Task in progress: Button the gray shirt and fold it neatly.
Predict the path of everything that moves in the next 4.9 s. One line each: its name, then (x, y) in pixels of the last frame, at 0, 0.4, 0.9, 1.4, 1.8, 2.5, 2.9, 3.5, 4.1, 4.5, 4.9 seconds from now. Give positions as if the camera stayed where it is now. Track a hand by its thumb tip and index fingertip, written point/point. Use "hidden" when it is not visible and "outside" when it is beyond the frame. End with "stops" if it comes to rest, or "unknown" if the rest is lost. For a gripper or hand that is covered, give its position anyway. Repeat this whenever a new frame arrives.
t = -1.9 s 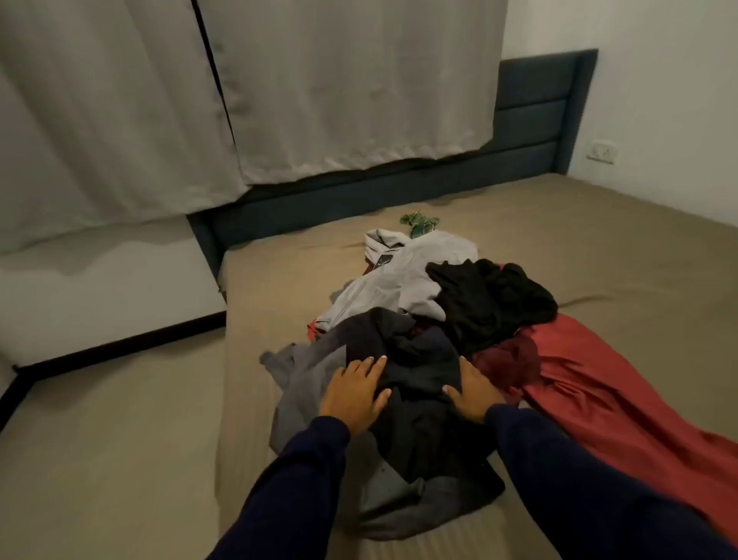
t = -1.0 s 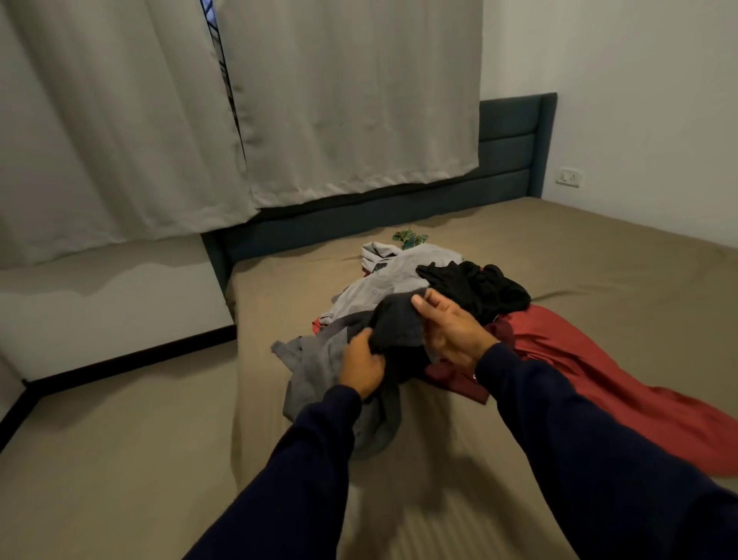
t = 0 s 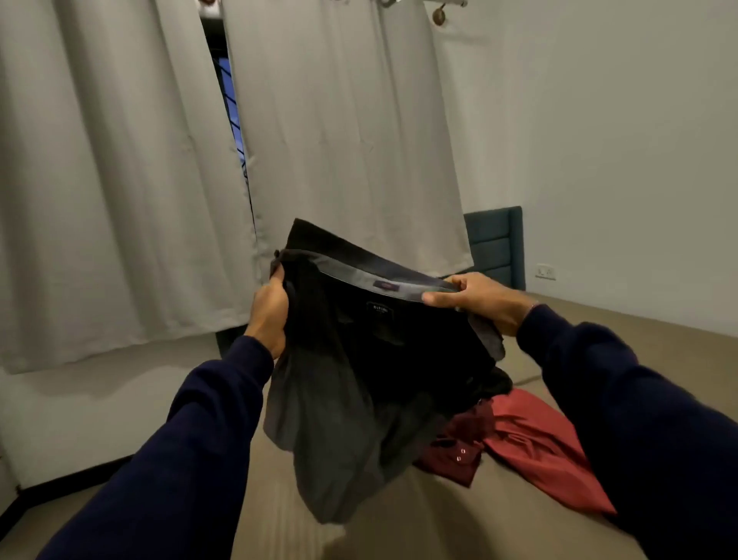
gray button-up shirt: (369, 375) (412, 394) (438, 410) (429, 441) (434, 490) (422, 518) (434, 526) outside outside stops
left hand: (281, 260)/(304, 274) (267, 219)/(285, 233) (341, 230)/(381, 242) (390, 368)/(380, 365) (392, 422)/(387, 425) outside/(351, 552) outside outside outside outside outside
right hand: (421, 306)/(433, 309) (486, 228)/(489, 241) (484, 200)/(505, 215) (443, 326)/(442, 335) (431, 395)/(429, 376) (448, 517)/(454, 527) outside outside outside outside outside

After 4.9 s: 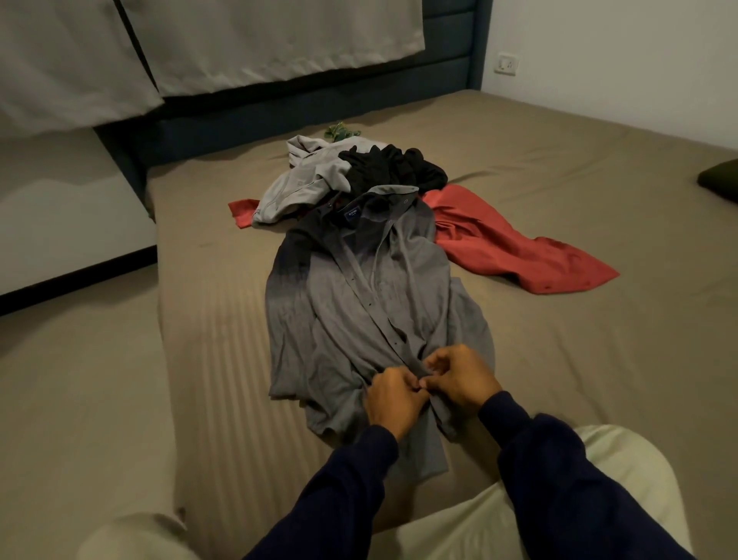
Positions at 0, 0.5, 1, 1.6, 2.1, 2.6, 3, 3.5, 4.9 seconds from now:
left hand: (421, 390)/(417, 396) (395, 375)/(389, 371) (404, 376)/(405, 367) (412, 373)/(411, 369) (415, 377)/(418, 378) (404, 337)/(406, 340) (406, 345)/(408, 349) (403, 349)/(404, 353) (406, 355)/(397, 338)
right hand: (421, 381)/(425, 375) (408, 363)/(403, 348) (403, 370)/(407, 349) (424, 358)/(431, 350) (426, 352)/(426, 361) (441, 326)/(443, 329) (430, 351)/(443, 343) (416, 354)/(421, 357) (410, 358)/(406, 356)

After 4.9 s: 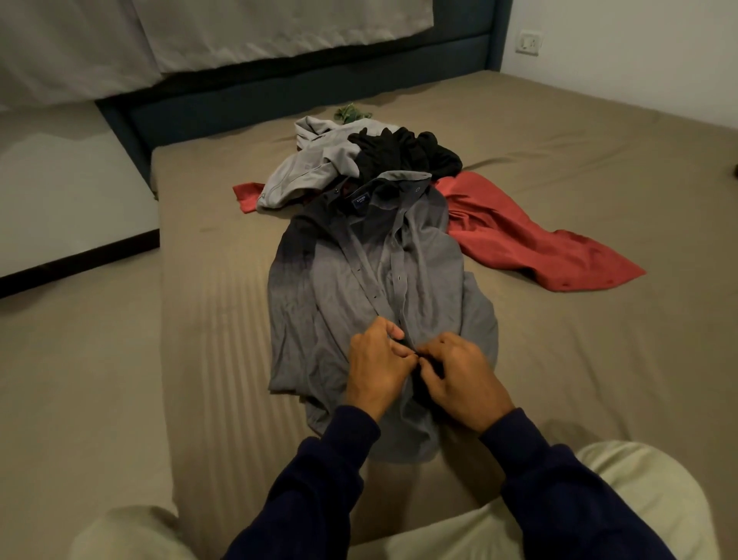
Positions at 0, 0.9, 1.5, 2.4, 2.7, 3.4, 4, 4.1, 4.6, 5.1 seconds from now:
left hand: (414, 353)/(404, 335) (409, 348)/(414, 352) (410, 353)/(415, 358) (430, 377)/(438, 372) (393, 345)/(401, 350) (404, 332)/(403, 334) (402, 332)/(403, 331) (400, 333)/(406, 333) (398, 318)/(408, 325) (394, 327)/(406, 333)
right hand: (418, 356)/(413, 354) (415, 358)/(417, 357) (414, 365)/(419, 360) (420, 347)/(431, 353) (427, 331)/(433, 335) (409, 332)/(414, 333) (413, 329)/(412, 330) (412, 330)/(411, 329) (399, 338)/(398, 329) (405, 333)/(405, 327)

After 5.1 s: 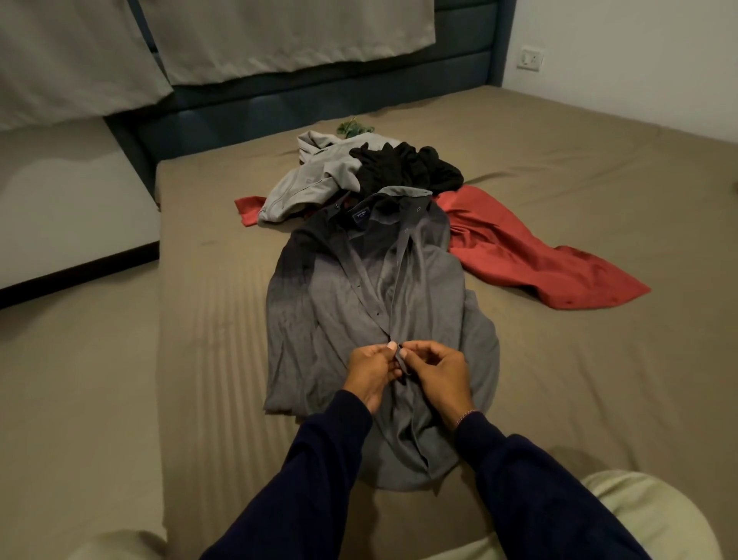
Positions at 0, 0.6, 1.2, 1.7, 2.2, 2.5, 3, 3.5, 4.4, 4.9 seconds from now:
left hand: (393, 345)/(406, 351) (393, 343)/(406, 352) (395, 342)/(406, 353) (396, 347)/(401, 355) (387, 307)/(384, 307) (399, 302)/(400, 305) stops
right hand: (404, 352)/(404, 346) (400, 354)/(402, 342) (404, 352)/(402, 343) (383, 307)/(400, 309) (403, 300)/(405, 304) (411, 293)/(418, 299) (403, 301)/(405, 303) (410, 299)/(408, 297) (400, 309)/(404, 304) (405, 306)/(403, 304)

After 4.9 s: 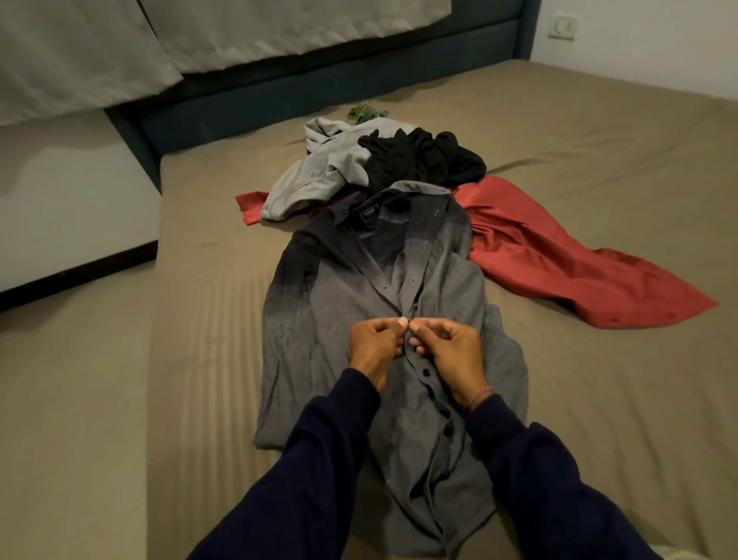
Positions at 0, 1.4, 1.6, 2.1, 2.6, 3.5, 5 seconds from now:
gray button-up shirt: (390, 352) (388, 354) (389, 353) (390, 353) (382, 353) (384, 338) (381, 338)
left hand: (402, 320)/(408, 326) (398, 328)/(394, 321) (402, 327)/(382, 313) (404, 330)/(386, 316) (380, 314)/(393, 318) (400, 291)/(396, 296) (394, 283)/(394, 285)
right hand: (416, 326)/(414, 323) (406, 334)/(407, 326) (407, 335)/(404, 325) (415, 330)/(411, 328) (401, 278)/(414, 303) (406, 282)/(409, 299) (390, 294)/(390, 298)

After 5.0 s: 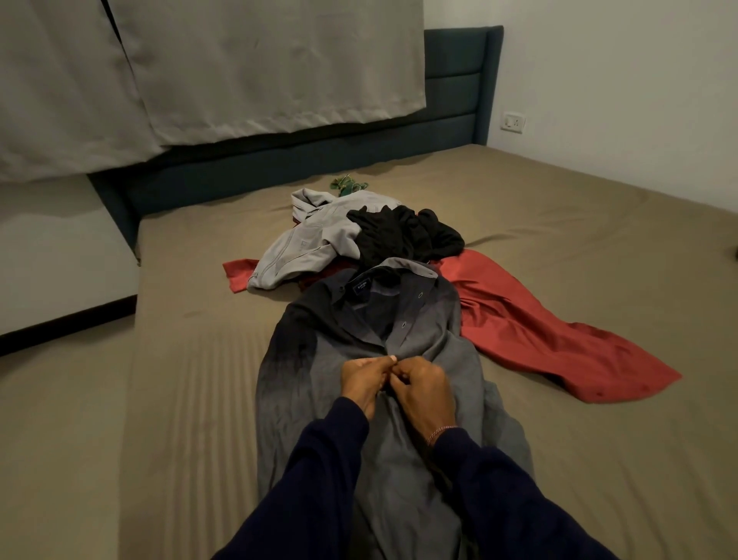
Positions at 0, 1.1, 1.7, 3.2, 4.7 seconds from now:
gray button-up shirt: (385, 419) (388, 418) (386, 417) (385, 405) (383, 401)
left hand: (396, 361)/(396, 363) (392, 354)/(402, 366) (387, 358)/(377, 348) (368, 338)/(344, 344) (386, 321)/(389, 325)
right hand: (393, 373)/(393, 377) (402, 359)/(393, 374) (400, 338)/(399, 350) (409, 303)/(409, 310) (395, 322)/(402, 330)

